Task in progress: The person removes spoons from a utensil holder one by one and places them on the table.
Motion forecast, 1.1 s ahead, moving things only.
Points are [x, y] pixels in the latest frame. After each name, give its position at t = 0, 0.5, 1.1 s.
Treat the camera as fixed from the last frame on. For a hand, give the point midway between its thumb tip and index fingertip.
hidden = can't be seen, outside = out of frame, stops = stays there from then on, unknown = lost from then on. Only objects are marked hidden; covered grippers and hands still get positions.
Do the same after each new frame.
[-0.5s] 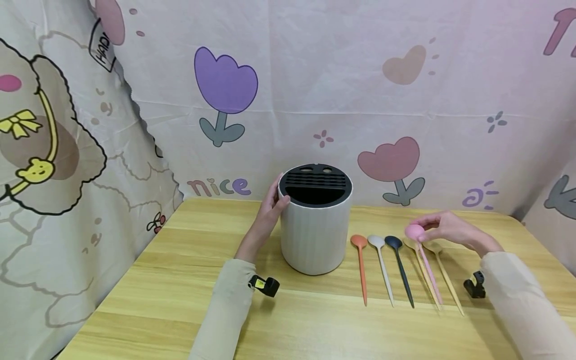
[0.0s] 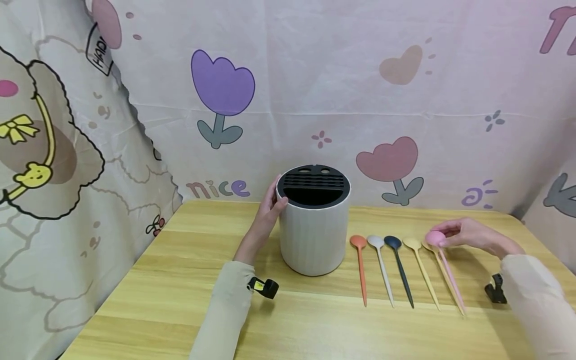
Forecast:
pink plastic spoon: [448, 270] [456, 272] [465, 275]

